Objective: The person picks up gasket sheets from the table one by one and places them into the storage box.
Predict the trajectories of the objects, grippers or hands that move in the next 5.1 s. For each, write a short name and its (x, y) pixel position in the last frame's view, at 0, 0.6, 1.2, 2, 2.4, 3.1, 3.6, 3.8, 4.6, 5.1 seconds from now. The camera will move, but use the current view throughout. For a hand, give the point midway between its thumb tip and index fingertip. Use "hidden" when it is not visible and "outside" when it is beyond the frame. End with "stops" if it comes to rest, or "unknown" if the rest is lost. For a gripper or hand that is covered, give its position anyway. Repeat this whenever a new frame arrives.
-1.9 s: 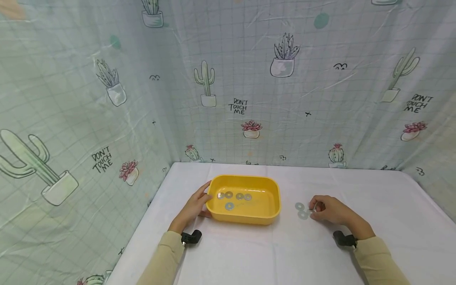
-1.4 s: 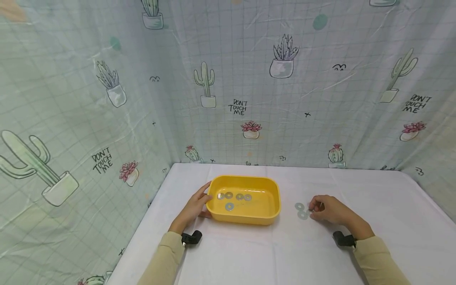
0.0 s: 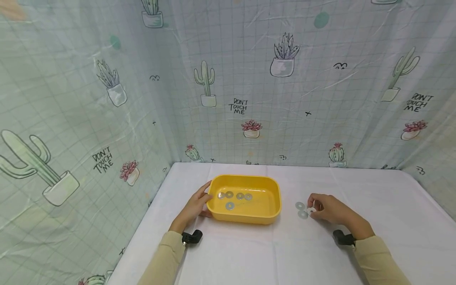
small silver ring gasket: (311, 210) (310, 205) (306, 200) (298, 197) (292, 195) (281, 194) (279, 192) (277, 190) (259, 187) (251, 187)
right hand: (309, 213) (308, 204) (303, 199) (296, 197) (291, 196) (281, 193) (279, 191) (277, 188) (260, 186) (250, 187)

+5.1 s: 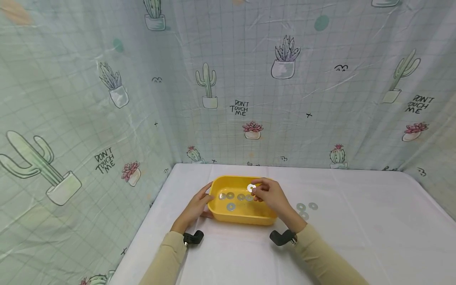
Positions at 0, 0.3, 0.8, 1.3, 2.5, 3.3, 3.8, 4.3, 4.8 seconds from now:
small silver ring gasket: (252, 188) (248, 189) (242, 188) (239, 194) (238, 208) stops
right hand: (251, 188) (247, 188) (240, 188) (238, 194) (239, 207) (232, 196) (255, 187) (310, 183) (314, 205)

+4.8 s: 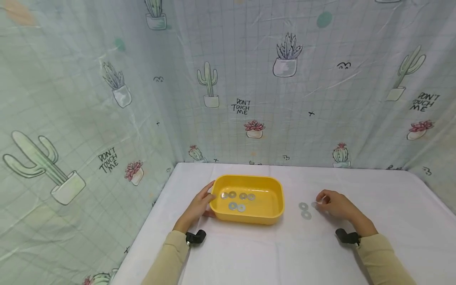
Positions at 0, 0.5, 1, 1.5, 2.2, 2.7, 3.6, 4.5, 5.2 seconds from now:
small silver ring gasket: (315, 205) (315, 205) (315, 205) (316, 204) (316, 204) (314, 202) (307, 197) (301, 191) (288, 192)
right hand: (317, 204) (316, 207) (316, 207) (317, 207) (314, 206) (311, 204) (306, 197) (299, 190) (286, 192)

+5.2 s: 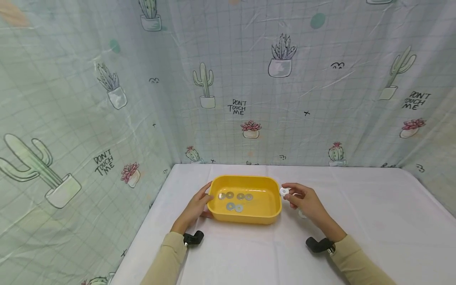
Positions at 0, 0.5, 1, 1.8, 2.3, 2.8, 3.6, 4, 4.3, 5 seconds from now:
small silver ring gasket: (284, 192) (282, 192) (277, 190) (262, 187) (253, 189) (248, 192) (246, 199) (247, 207) stops
right hand: (283, 192) (280, 191) (275, 191) (260, 189) (250, 190) (246, 193) (245, 200) (247, 206) (248, 205) (243, 195)

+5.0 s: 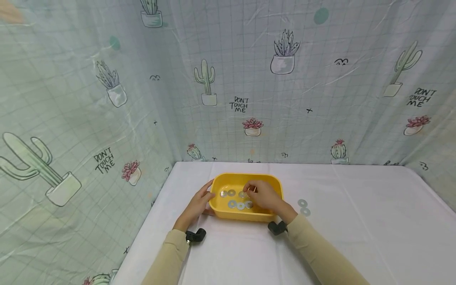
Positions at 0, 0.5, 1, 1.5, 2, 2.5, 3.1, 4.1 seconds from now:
right hand: (245, 193) (274, 180) (306, 192) (304, 208) (305, 211) (305, 214) (304, 213) (297, 207)

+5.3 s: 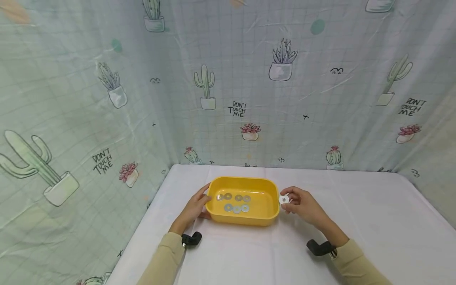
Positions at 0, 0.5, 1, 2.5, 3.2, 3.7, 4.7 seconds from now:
small silver ring gasket: (284, 199) (268, 193) (260, 191) (253, 198) (254, 201) stops
right hand: (280, 201) (265, 194) (256, 193) (252, 200) (253, 201) (251, 200) (295, 200)

